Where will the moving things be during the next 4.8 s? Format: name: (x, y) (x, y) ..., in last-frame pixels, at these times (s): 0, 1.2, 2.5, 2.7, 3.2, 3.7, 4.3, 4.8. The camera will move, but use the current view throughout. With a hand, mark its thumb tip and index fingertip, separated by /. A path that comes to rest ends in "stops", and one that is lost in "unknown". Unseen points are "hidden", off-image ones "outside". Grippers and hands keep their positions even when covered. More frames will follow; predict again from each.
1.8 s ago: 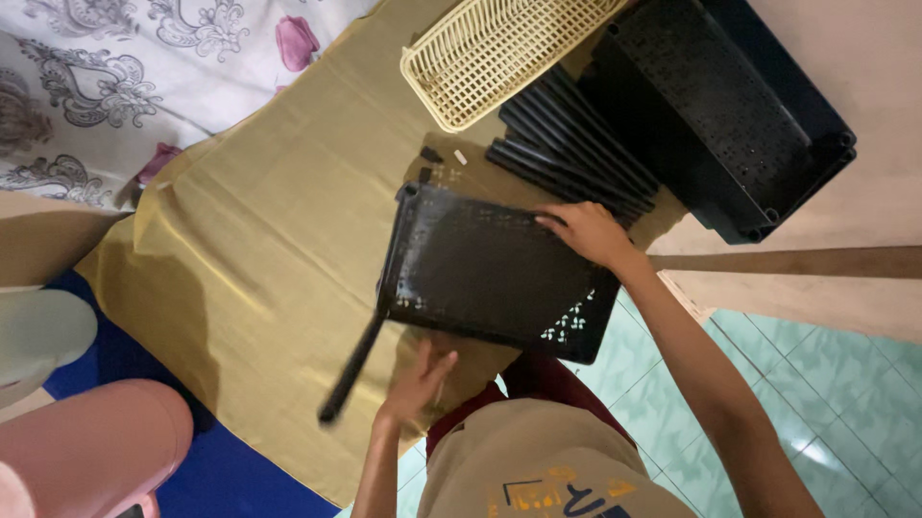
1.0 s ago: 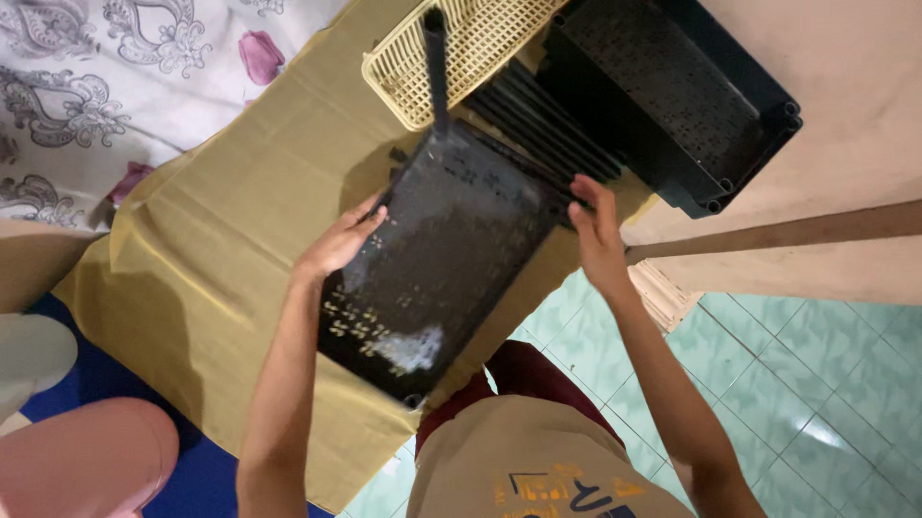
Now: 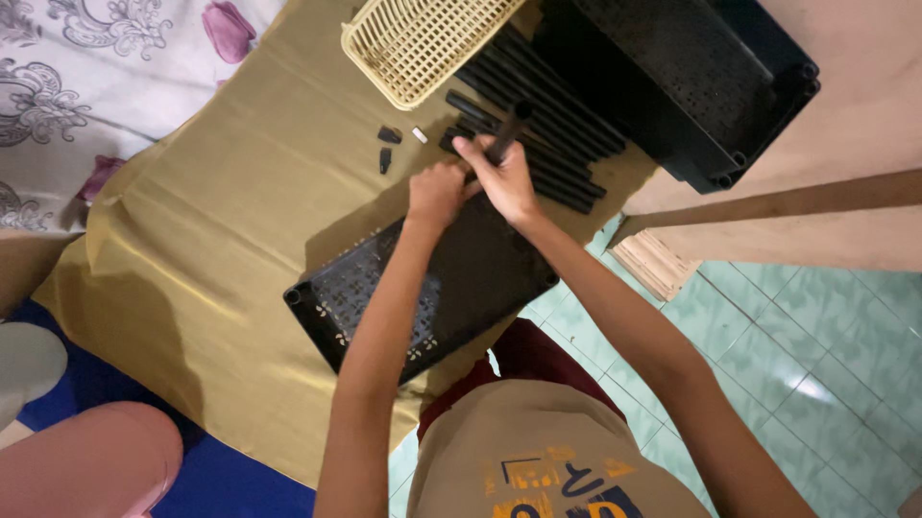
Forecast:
black perforated trolley base tray: (432, 281) (433, 292) (412, 289) (397, 270) (385, 212) (377, 238) stops
black plastic tube: (503, 140) (516, 143) (505, 95) (505, 109) stops
black caster wheel: hidden hidden hidden hidden (536, 219) (523, 277) (509, 294) (510, 300)
left hand: (487, 184)/(470, 169) (489, 217)/(464, 196) (492, 221)/(476, 178) (492, 200)/(485, 160) (481, 245)/(495, 229) (473, 290)/(482, 281) (465, 312)/(470, 300) (465, 314)/(471, 303)
right hand: (461, 144)/(483, 170) (477, 155)/(485, 165) (531, 143)/(538, 119) (537, 139)/(520, 138) (517, 219)/(521, 227) (515, 292)/(505, 280) (510, 320)/(495, 281) (514, 338)/(485, 304)

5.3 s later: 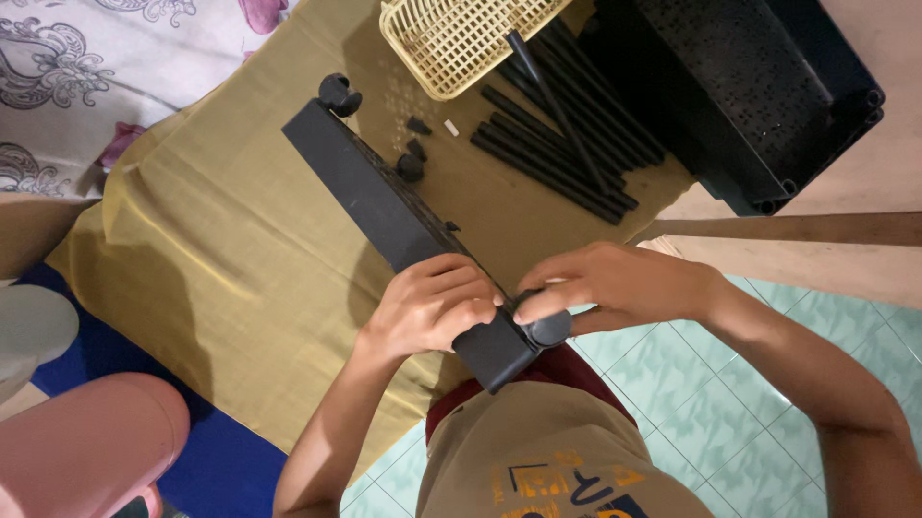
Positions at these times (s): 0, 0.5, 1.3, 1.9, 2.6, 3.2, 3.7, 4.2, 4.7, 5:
black caster wheel: (545, 321) (536, 316) (557, 320) (560, 332) (558, 345) (562, 355) (561, 355) (551, 342) stops
left hand: (491, 310)/(480, 310) (482, 305)/(460, 303) (500, 318)/(510, 301) (493, 328)/(501, 305) (493, 331)/(509, 320) (489, 333)/(505, 324) (492, 335)/(508, 325) (493, 328)/(503, 326) (499, 330)/(507, 329) (497, 334)/(506, 333)
right hand: (551, 343)/(508, 318) (557, 379)/(519, 274) (526, 348)/(530, 318) (532, 372)/(529, 346) (542, 381)/(538, 345) (547, 385)/(534, 345) (544, 343)/(534, 337) (538, 376)/(531, 345) (545, 377)/(537, 346) (538, 374)/(539, 346)

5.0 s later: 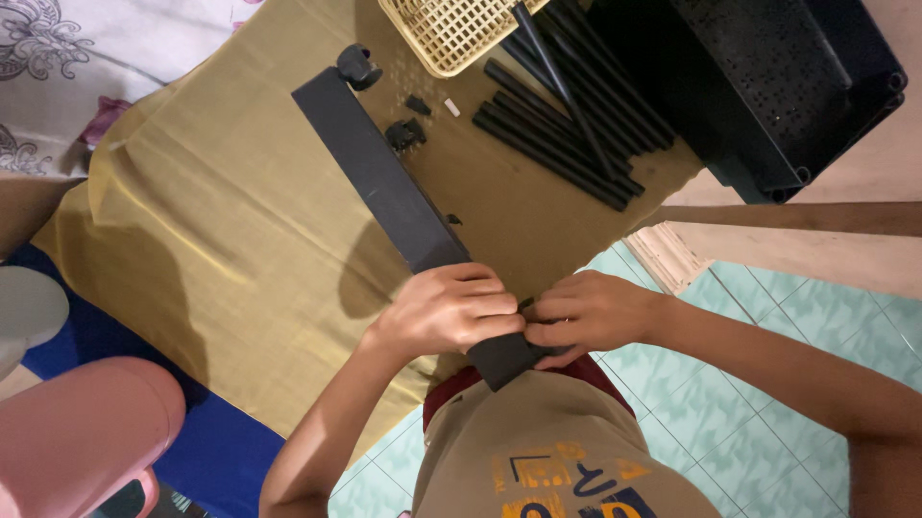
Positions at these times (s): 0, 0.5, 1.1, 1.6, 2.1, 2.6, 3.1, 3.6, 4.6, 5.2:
black perforated trolley base tray: (411, 226) (417, 207) (390, 213) (426, 196) (444, 196) (444, 199) (441, 198) (452, 197) (271, 216) (352, 204)
black caster wheel: (547, 334) (530, 326) (499, 331) (508, 338) (517, 345) (524, 341) (515, 344) (516, 350) (503, 274) (518, 207)
left hand: (497, 324)/(505, 323) (473, 321)/(507, 315) (466, 350)/(423, 317) (460, 337)/(431, 308) (468, 333)/(446, 304) (475, 333)/(449, 303) (465, 329)/(441, 298) (473, 330)/(465, 302) (323, 321)/(280, 302) (335, 349)/(303, 325)
right hand: (538, 364)/(539, 336) (521, 360)/(509, 321) (489, 359)/(475, 337) (499, 369)/(501, 342) (515, 385)/(517, 347) (503, 366)/(508, 348) (507, 384)/(516, 363) (494, 371)/(510, 380) (500, 291)/(504, 279) (522, 229)/(521, 200)

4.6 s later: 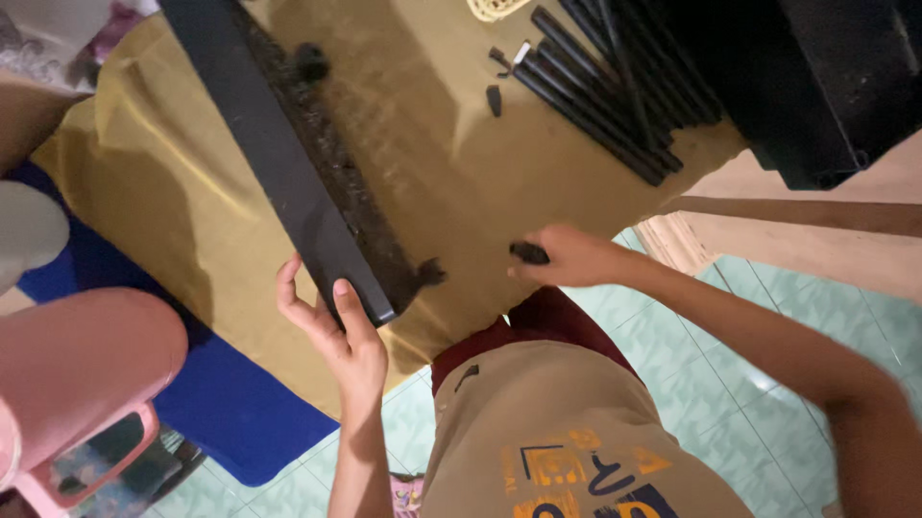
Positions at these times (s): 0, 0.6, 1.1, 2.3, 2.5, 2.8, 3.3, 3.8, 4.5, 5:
black perforated trolley base tray: (295, 165) (380, 162) (363, 204) (444, 254) (430, 250) (443, 249) (442, 248) (438, 250) (465, 293) (482, 305)
black caster wheel: (530, 253) (548, 186) (551, 174) hidden hidden hidden hidden hidden hidden hidden
black caster wheel: (525, 6) (525, 6) (525, 6) (579, 166) (573, 161) (579, 149) (584, 140) (590, 134) (589, 182) (619, 214)
left hand: (341, 284)/(298, 260) (350, 314)/(318, 285) (240, 343)/(220, 334) (372, 398)/(386, 290) (464, 258)/(456, 139) (546, 179)/(561, 126) (541, 170)/(551, 125) (535, 169)/(550, 127) (565, 195)/(604, 94) (590, 234)/(607, 176)
right hand: (522, 270)/(525, 259) (546, 209)/(549, 178) (606, 121)/(604, 90) (555, 140)/(541, 174) (555, 136)/(540, 167) (552, 141)/(533, 147) (547, 146)/(535, 138) (540, 156)/(567, 128) (567, 179)/(553, 170) (585, 218)/(572, 225)

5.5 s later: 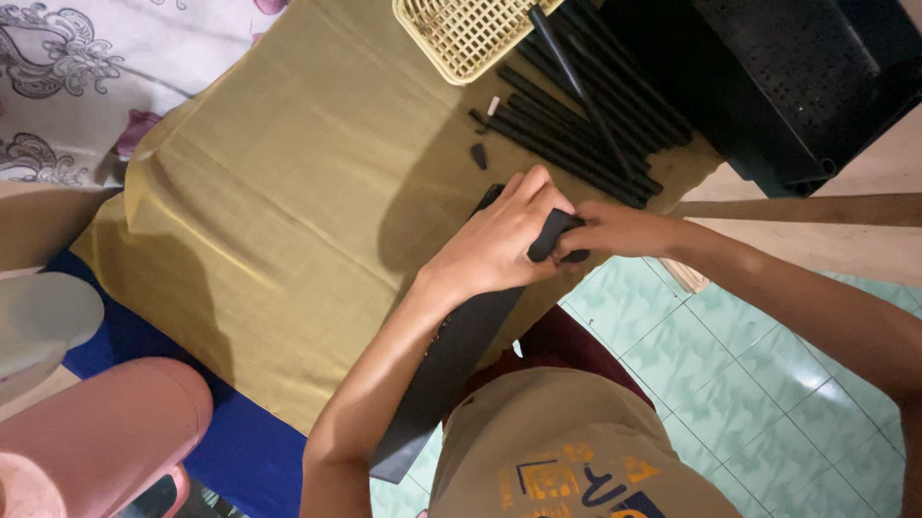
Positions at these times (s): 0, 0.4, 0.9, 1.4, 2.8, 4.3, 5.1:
black caster wheel: (575, 245) (572, 227) (561, 218) (571, 220) (562, 218) (574, 225) (575, 222)
left hand: (560, 267)/(568, 210) (550, 266)/(564, 210) (542, 256)/(552, 205) (544, 263)/(554, 197) (541, 248)/(548, 187) (549, 257)/(541, 208) (546, 257)/(536, 206)
right hand: (561, 248)/(562, 262) (565, 248)/(579, 263) (556, 234)/(580, 223) (558, 213)/(548, 204) (625, 208)/(625, 191) (557, 243)/(571, 226) (559, 244)/(577, 195)

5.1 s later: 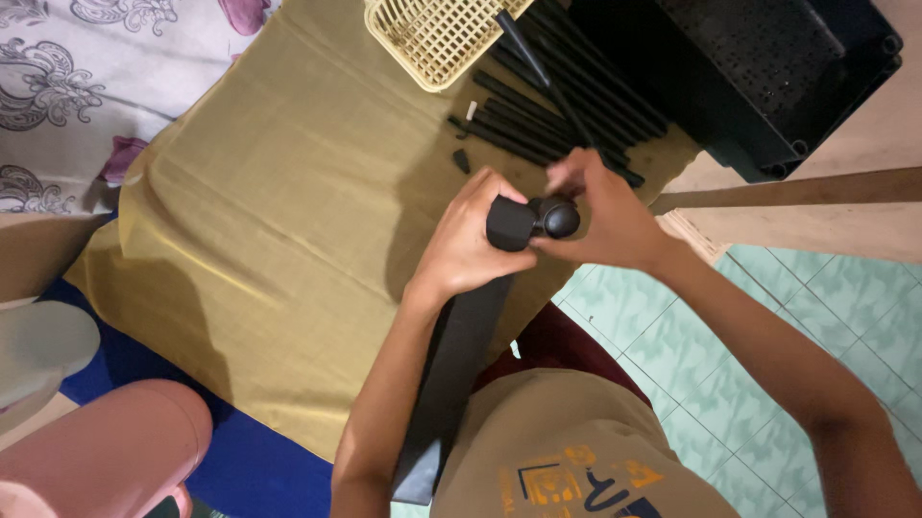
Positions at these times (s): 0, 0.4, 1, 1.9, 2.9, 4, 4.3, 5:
black perforated trolley base tray: (461, 342) (461, 346) (462, 343) (465, 345) (476, 350) (466, 355) (467, 358) (475, 362)
black caster wheel: (558, 217) (561, 212) (565, 224) (565, 228) (567, 247) (549, 244) (557, 249) (568, 261)
left hand: (530, 254)/(516, 205) (534, 248)/(515, 201) (533, 252)/(518, 206) (541, 252)/(524, 207) (546, 259)/(527, 212) (530, 276)/(521, 215) (552, 282)/(526, 215) (554, 292)/(536, 217)
right hand: (544, 241)/(558, 191) (537, 238)/(542, 212) (540, 241)/(546, 210) (549, 219)/(548, 258) (550, 235)/(539, 251) (534, 256)/(555, 235) (539, 269)/(546, 241) (552, 258)/(547, 264)

